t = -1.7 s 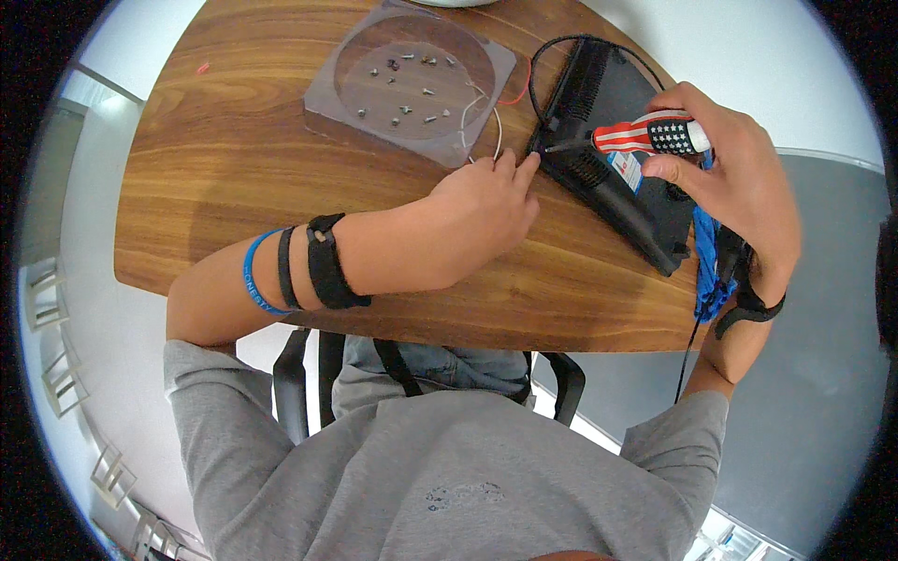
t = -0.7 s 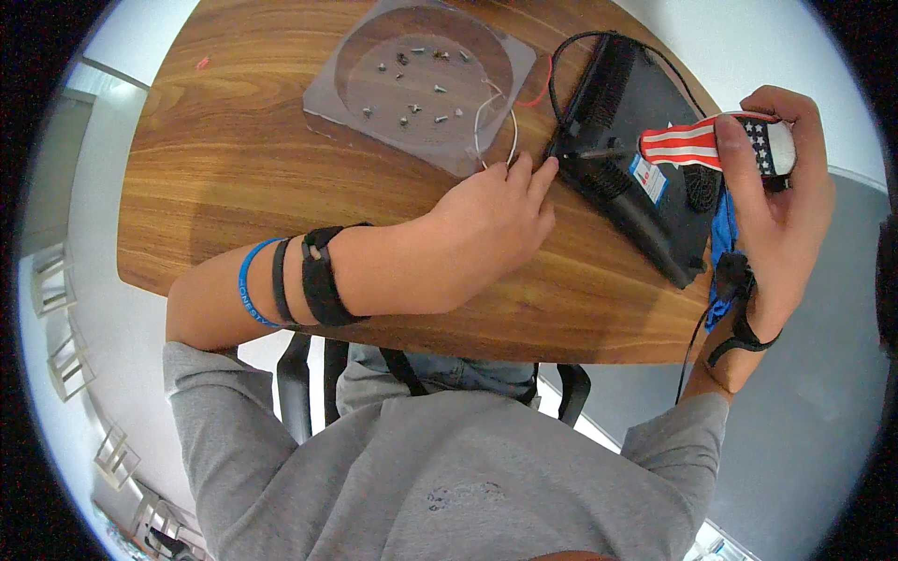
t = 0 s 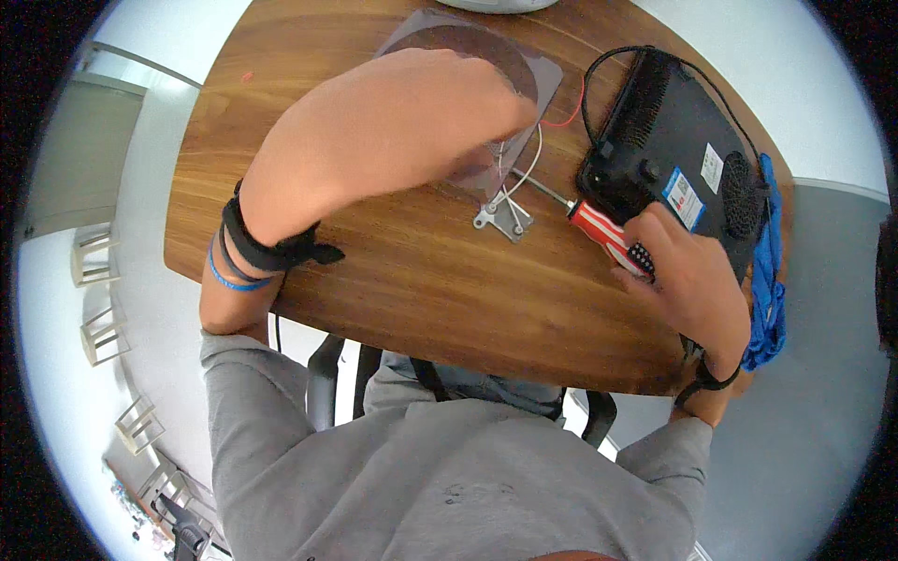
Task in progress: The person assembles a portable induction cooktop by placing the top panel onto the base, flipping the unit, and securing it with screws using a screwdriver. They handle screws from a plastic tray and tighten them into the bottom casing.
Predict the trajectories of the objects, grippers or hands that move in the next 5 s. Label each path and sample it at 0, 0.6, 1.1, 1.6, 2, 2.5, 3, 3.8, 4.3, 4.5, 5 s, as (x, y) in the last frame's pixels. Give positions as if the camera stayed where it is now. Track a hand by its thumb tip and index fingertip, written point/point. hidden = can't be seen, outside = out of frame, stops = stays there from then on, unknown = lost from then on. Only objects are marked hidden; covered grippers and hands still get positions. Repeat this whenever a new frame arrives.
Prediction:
screwdriver with stars-and-stripes handle: (592, 224) (590, 228) (594, 228) (594, 230) (589, 214) (560, 238) (560, 238) (577, 213) (732, 231) (727, 225) (712, 225)
black induction cooktop: (673, 161) (673, 161) (673, 161) (673, 161) (673, 161) (680, 169) (670, 157) (648, 122) stops
left hand: (481, 149)/(500, 132) (445, 127)/(456, 125) (445, 114)/(449, 112) (445, 124)/(456, 120) (450, 124)/(454, 118) (477, 163)/(498, 143) (526, 247)/(564, 233) (537, 246)/(558, 232) (611, 155)/(627, 143) (597, 158)/(612, 141) (603, 166)/(612, 151)
right hand: (625, 269)/(633, 236) (614, 289)/(602, 249) (613, 287)/(605, 251) (612, 290)/(604, 251) (605, 299)/(587, 230) (691, 275)/(701, 197) (689, 273)/(701, 201) (575, 297)/(584, 261) (730, 256)/(745, 224) (733, 254)/(745, 217) (721, 258)/(729, 216)

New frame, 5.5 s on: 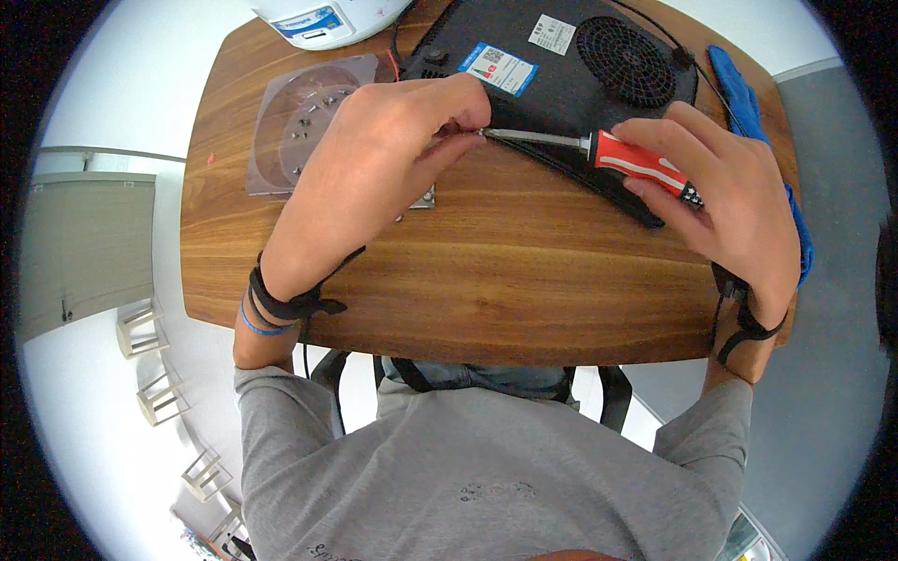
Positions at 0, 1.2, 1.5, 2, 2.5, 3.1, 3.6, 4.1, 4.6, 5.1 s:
screwdriver with stars-and-stripes handle: (612, 150) (615, 149) (627, 155) (646, 144) (763, 199) (751, 212) (735, 207) (706, 206) (721, 198) (717, 206)
small silver screw: (480, 132) (490, 136) (497, 146) (511, 144) (659, 190) (671, 208) (667, 201) hidden hidden hidden
left hand: (473, 139)/(472, 120) (482, 143)/(474, 122) (493, 155)/(482, 131) (508, 163)/(488, 135) (535, 214)/(554, 166) (577, 214)/(630, 159) (575, 198)/(625, 158) (574, 207)/(635, 165) (588, 204)/(649, 172) (572, 217)/(621, 198)
right hand: (648, 181)/(630, 130) (646, 178)/(629, 131) (663, 176)/(651, 131) (673, 165)/(676, 118) (782, 218)/(786, 188) (768, 235)/(775, 211) (760, 241)/(762, 210) (725, 271)/(714, 215) (745, 223)/(737, 153) (748, 249)/(743, 170)

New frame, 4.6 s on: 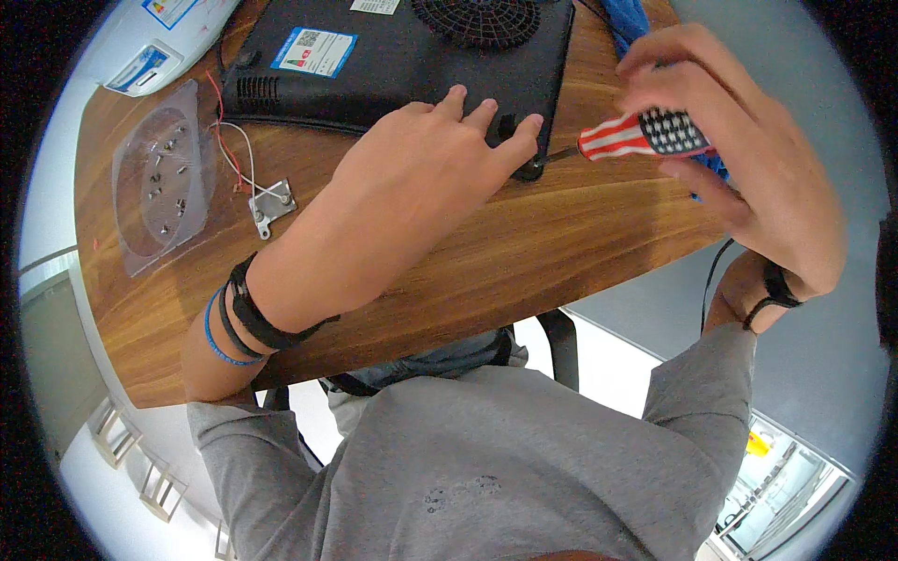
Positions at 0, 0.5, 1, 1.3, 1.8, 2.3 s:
left hand: (467, 167)/(528, 116) (454, 185)/(503, 149) (457, 187)/(505, 146) (458, 186)/(506, 144) (450, 190)/(506, 143) (449, 202)/(507, 139)
right hand: (650, 153)/(630, 81) (659, 179)/(640, 99) (661, 176)/(649, 102) (650, 184)/(646, 111) (681, 159)/(669, 96) (659, 172)/(657, 98)

